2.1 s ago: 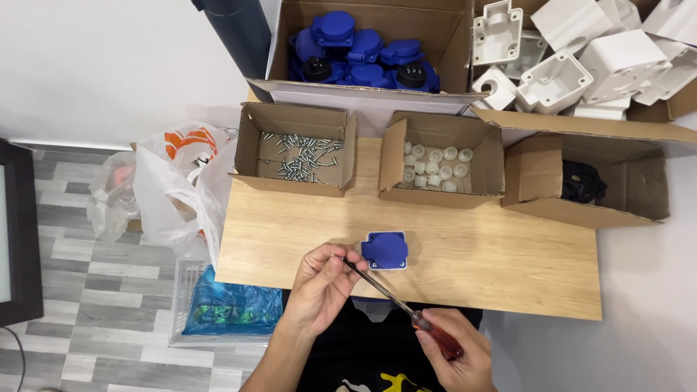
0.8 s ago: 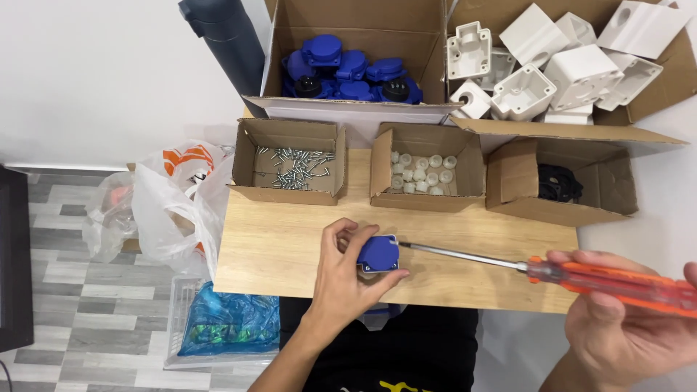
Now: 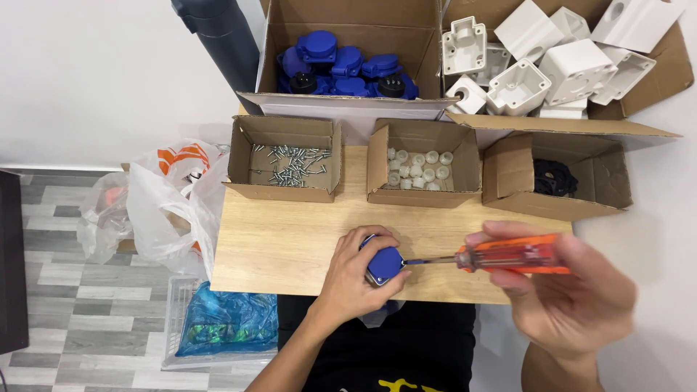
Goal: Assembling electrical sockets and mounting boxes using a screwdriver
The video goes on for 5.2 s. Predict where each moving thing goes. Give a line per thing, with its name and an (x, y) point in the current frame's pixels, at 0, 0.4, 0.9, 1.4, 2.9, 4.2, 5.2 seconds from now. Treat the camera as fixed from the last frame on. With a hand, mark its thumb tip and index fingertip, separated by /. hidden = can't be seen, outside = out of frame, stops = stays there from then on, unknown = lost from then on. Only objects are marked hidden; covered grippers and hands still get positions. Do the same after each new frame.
orange-handled screwdriver: (468, 259) (447, 263) (454, 256) (449, 266) (444, 265) (441, 263) (445, 267)
left hand: (407, 275)/(396, 248) (409, 268)/(397, 246) (411, 264)/(407, 259) stops
right hand: (503, 273)/(563, 244) (480, 283)/(515, 251) (497, 271)/(498, 226) (442, 284)/(482, 248) (465, 276)/(477, 235) (434, 276)/(490, 236) (465, 280)/(486, 244)

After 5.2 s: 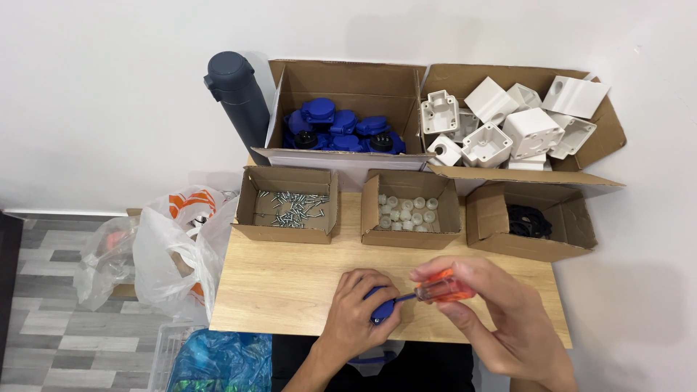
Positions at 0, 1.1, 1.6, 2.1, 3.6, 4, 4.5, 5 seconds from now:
right hand: (446, 305)/(457, 268) (441, 305)/(449, 266) (439, 300)/(448, 266) (433, 297)/(452, 259) (424, 306)/(463, 265) (435, 305)/(450, 266) (446, 295)/(460, 252) (424, 300)/(459, 265)

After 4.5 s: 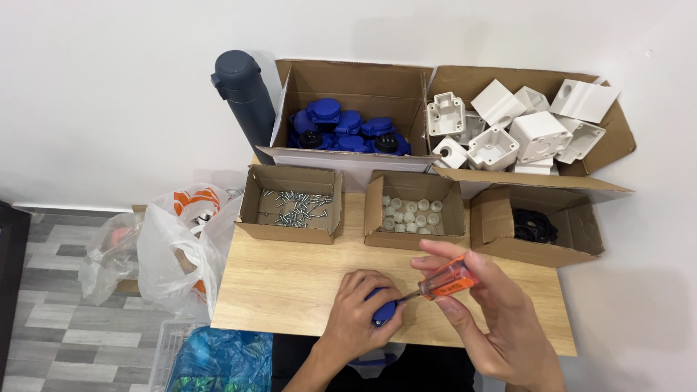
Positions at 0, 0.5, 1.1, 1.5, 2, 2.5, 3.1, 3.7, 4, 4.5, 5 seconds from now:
orange-handled screwdriver: (428, 289) (426, 290) (424, 291) (424, 287) (437, 305) (496, 287) (473, 299) (449, 332) (435, 347) (402, 351) (400, 351)
small silver screw: hidden hidden hidden hidden hidden hidden hidden hidden (323, 216) (324, 269) (321, 277)
left hand: (404, 302)/(400, 297) (405, 303)/(399, 298) (405, 306)/(399, 300) (406, 301)/(398, 296) (404, 309)/(396, 303) (344, 249)/(339, 243) (298, 218)/(307, 209) (300, 207)/(307, 206) (319, 221)/(320, 218) (323, 274)/(326, 270) (322, 282)/(326, 277)
right hand: (449, 298)/(463, 255) (426, 303)/(463, 269) (444, 301)/(457, 267) (425, 294)/(460, 262) (443, 310)/(478, 285) (533, 282)/(561, 262) (491, 315)/(478, 301) (469, 347)/(454, 329) (439, 370)/(441, 339) (408, 374)/(413, 350) (408, 372)/(409, 352)

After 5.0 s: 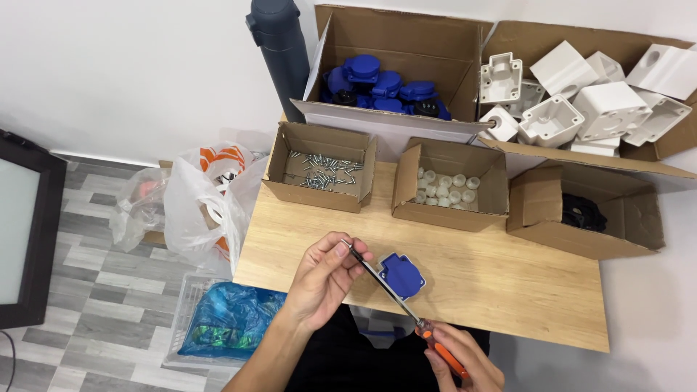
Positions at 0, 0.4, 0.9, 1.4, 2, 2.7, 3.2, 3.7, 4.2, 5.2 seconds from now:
orange-handled screwdriver: (420, 324) (418, 325) (414, 322) (432, 338) (393, 340) (318, 331) (369, 211) (405, 219) (420, 223) (417, 212)
small silver screw: (345, 243) (332, 254) (326, 255) (325, 275) (337, 297) (366, 350) (401, 252) (403, 256) hidden hidden
left hand: (346, 248)/(350, 244) (334, 257)/(336, 254) (328, 259)/(330, 255) (323, 275)/(327, 258) (397, 364)/(410, 321) (320, 353)/(249, 294) (371, 216)/(329, 143) (412, 235)/(400, 167) (442, 237)/(440, 183) (458, 231)/(439, 179)
right hand: (427, 346)/(430, 327) (423, 342)/(425, 331) (420, 339)/(420, 328) (453, 372)/(467, 355) (405, 366)/(429, 321) (386, 314)/(410, 253) (395, 298)/(409, 244) (396, 296)/(408, 245) (397, 295)/(409, 245) (398, 297)/(400, 253)

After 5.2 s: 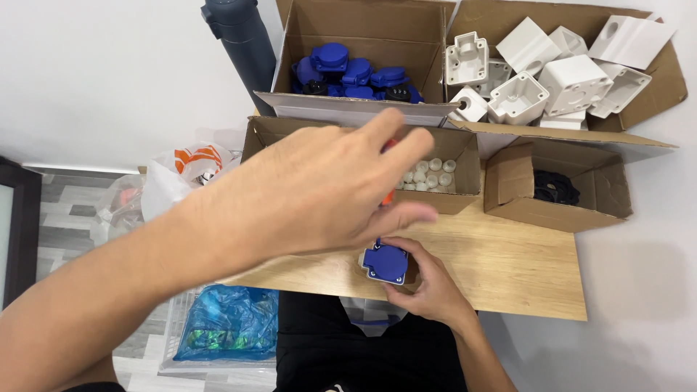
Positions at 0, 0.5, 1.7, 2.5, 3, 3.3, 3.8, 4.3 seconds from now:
orange-handled screwdriver: (387, 199) hidden (394, 218) hidden hidden hidden hidden hidden
left hand: (428, 215)/(406, 164) (389, 260)/(399, 238) (421, 258)/(422, 191) (437, 257)/(429, 192) (400, 273)/(395, 254) (412, 234)/(417, 206) (396, 290)/(394, 242) (426, 220)/(396, 177)

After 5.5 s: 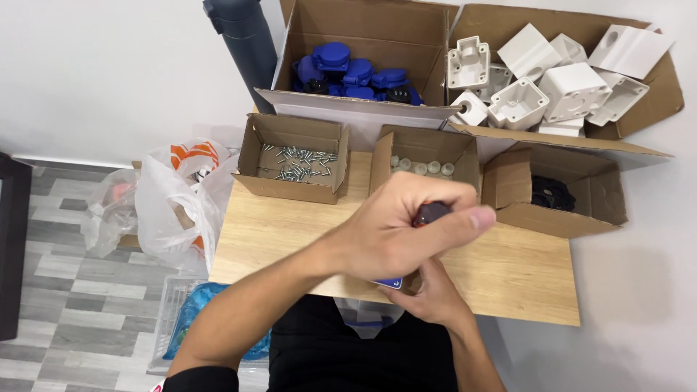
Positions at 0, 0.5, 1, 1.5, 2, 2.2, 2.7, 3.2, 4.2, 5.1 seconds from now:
orange-handled screwdriver: (425, 221) (423, 219) (386, 197) (330, 226) (321, 216) (316, 221) stops
blue socket on white mounting box: (389, 279) (384, 271) (386, 265) (388, 256) (398, 250) (396, 248) (389, 256) (346, 282) (210, 341) (252, 348)
left hand: (489, 219)/(425, 240) (440, 262)/(407, 227) (412, 236)/(406, 226) (355, 241)/(371, 222) (362, 243)/(377, 227) (354, 255)/(374, 228) (393, 308)/(403, 262) (352, 330)/(344, 287) (198, 336)/(196, 349) (140, 288)/(153, 275)
right hand: (383, 286)/(390, 268) (380, 294)/(379, 251) (383, 292)/(382, 244) (382, 290)/(388, 244) (390, 287)/(406, 247) (388, 288)/(407, 244) (389, 291)/(402, 240) (382, 300)/(386, 253) (379, 297)/(377, 266) (382, 285)/(382, 264)

